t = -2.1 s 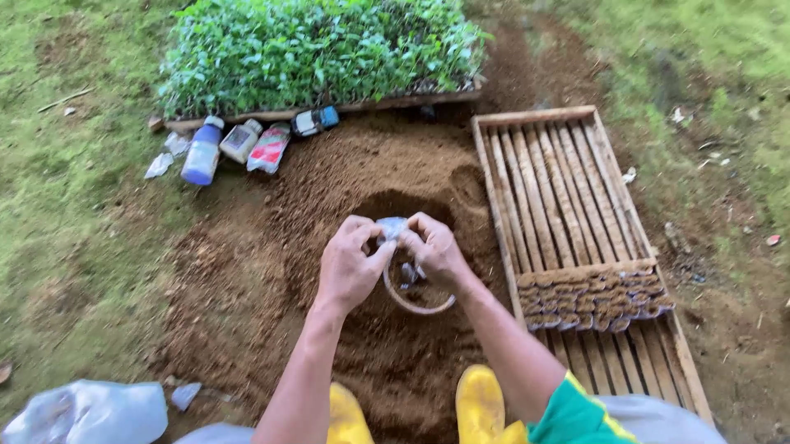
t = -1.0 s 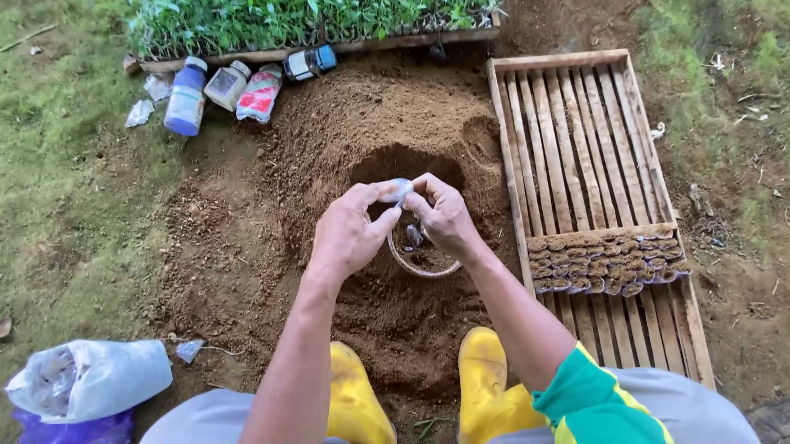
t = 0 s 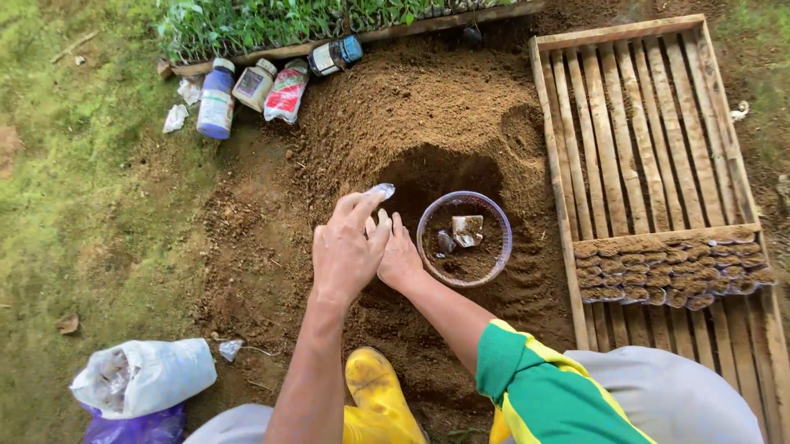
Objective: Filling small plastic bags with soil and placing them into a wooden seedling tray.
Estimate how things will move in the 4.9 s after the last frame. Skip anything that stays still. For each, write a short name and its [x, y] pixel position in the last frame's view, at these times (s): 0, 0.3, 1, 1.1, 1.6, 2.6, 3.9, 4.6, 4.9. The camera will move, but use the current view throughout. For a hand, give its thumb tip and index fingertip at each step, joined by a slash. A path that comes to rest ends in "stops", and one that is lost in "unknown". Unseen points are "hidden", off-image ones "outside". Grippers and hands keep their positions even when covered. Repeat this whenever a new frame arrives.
small clear plastic bag: [381, 192] [387, 190] [390, 209] [399, 206] [404, 202] [402, 205] [396, 203] [394, 193] [383, 197]
left hand: [385, 222]/[383, 194] [388, 226]/[389, 195] [387, 241]/[394, 219] [391, 242]/[400, 218] [399, 237]/[411, 219] [396, 240]/[406, 212] [395, 237]/[402, 217] [378, 215]/[384, 185] [396, 233]/[379, 200]
right hand: [376, 254]/[373, 223] [384, 249]/[383, 242] [424, 96]/[416, 128] [418, 94]/[411, 129] [405, 116]/[401, 160] [454, 177]/[464, 165] [390, 150]/[372, 130] [388, 205]/[374, 188] [370, 217]/[365, 204]

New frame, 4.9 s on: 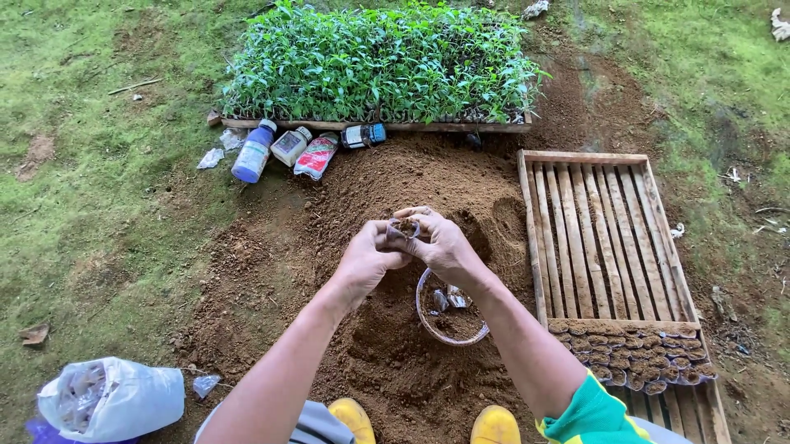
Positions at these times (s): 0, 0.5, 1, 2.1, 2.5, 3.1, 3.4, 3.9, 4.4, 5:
small clear plastic bag: [402, 229] [399, 234] [396, 238] [389, 237] [386, 244] [395, 241] [405, 251] [420, 259] [412, 257] [406, 253]
left hand: [407, 261]/[396, 234] [415, 248]/[409, 233] [409, 251]/[406, 229] [408, 251]/[401, 228] [406, 259]/[400, 233] [415, 260]/[410, 233] [421, 271]/[417, 243] [429, 284]/[431, 256] [428, 281]/[428, 258] [427, 273]/[423, 247]
right hand: [392, 241]/[389, 232] [393, 251]/[385, 224] [424, 236]/[393, 230] [429, 221]/[401, 206] [404, 265]/[404, 234] [382, 311]/[379, 301] [431, 231]/[423, 239] [456, 171]/[448, 214] [443, 182]/[431, 222] [454, 254]/[408, 224]

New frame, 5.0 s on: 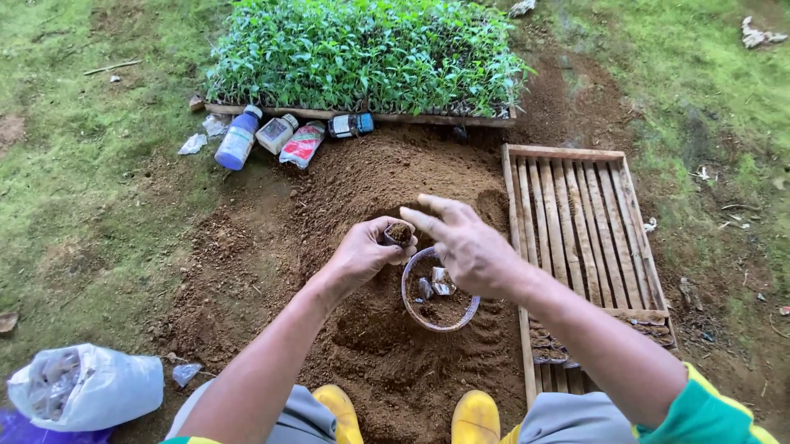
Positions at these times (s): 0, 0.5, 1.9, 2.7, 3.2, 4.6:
small clear plastic bag: [396, 234] [398, 238] [421, 243] [623, 256] [629, 391] [660, 364]
left hand: [417, 254]/[413, 229] [415, 258]/[416, 235] [409, 259]/[411, 215] [321, 218]/[331, 208] [317, 223]/[324, 215] [340, 243]/[344, 237]
right hand: [444, 236]/[399, 205] [447, 251]/[396, 226] [433, 235]/[422, 225] [631, 261]/[624, 252] [639, 392]/[630, 385] [662, 369]/[659, 372]

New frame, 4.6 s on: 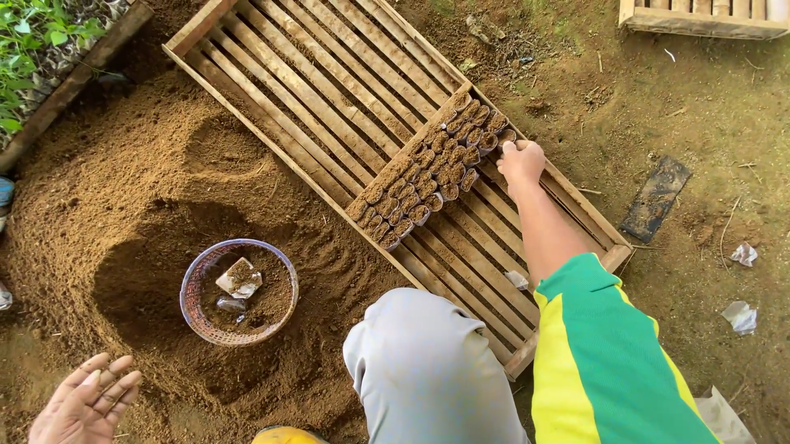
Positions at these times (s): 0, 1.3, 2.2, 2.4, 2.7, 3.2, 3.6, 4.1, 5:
small clear plastic bag: [231, 305] [231, 305] [174, 319] [143, 350] [130, 352] [119, 348] [111, 363] [89, 381] [120, 371]
left hand: [88, 383]/[98, 361] outside [61, 402]/[68, 371] [107, 392]/[120, 355] [131, 353]/[156, 337] [100, 359]/[129, 355] [104, 362]/[133, 361] [89, 375]/[113, 392] [123, 383]/[112, 359]
right hand: [510, 144]/[512, 146] [193, 250]/[191, 250] [176, 321]/[191, 314] [138, 343]/[154, 342] [115, 361]/[135, 357] [102, 362]/[95, 361] [93, 366]/[107, 364] [87, 384]/[76, 385] [106, 364]/[103, 357]

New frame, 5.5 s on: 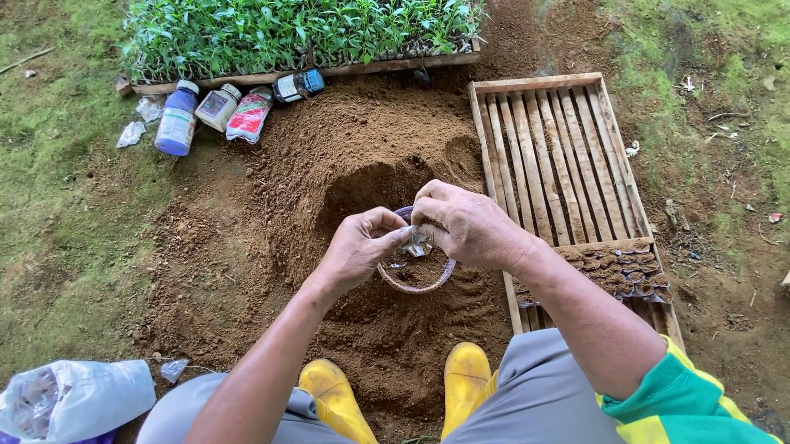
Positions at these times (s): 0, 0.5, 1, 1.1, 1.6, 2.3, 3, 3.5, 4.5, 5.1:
small clear plastic bag: [415, 234] [408, 223] [404, 221] [404, 220] [405, 227] [407, 220] [410, 225] [407, 217] [406, 220] [402, 230]
left hand: [411, 236]/[410, 229] [412, 225]/[406, 209] [418, 236]/[418, 228] [418, 235]/[418, 226] [420, 240]/[420, 228] [417, 237]/[405, 205] [410, 239]/[409, 233] [402, 229]/[399, 228] stops

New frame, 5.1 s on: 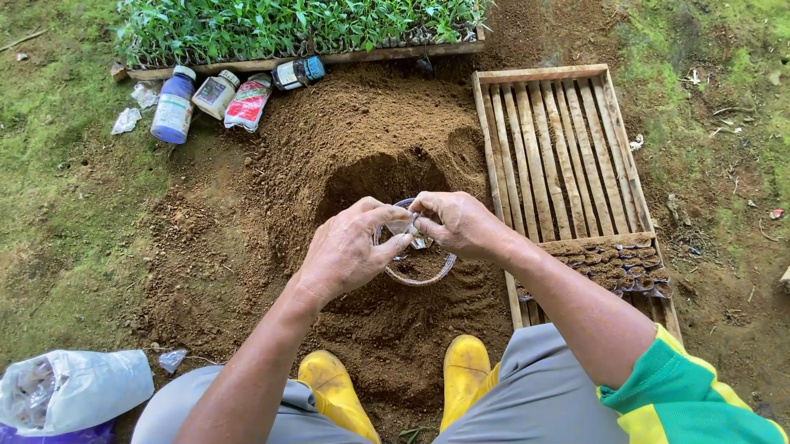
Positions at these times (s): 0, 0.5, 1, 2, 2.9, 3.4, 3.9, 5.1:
small clear plastic bag: [405, 222] [382, 218] [355, 206] [361, 207] [409, 225] [414, 223] [414, 217] [394, 210]
left hand: [405, 236]/[405, 220] [381, 241]/[379, 223] [355, 233]/[356, 213] [366, 243]/[364, 217] [400, 259]/[407, 240] [408, 261]/[418, 237] [410, 261]/[418, 235] [396, 242]/[398, 214]
right hand: [419, 223]/[417, 222] [436, 215]/[434, 199] [376, 266]/[374, 265] [345, 244]/[349, 254] [415, 134]/[412, 164] [422, 141]/[420, 176] [423, 137]/[411, 174] [428, 211]/[400, 177]

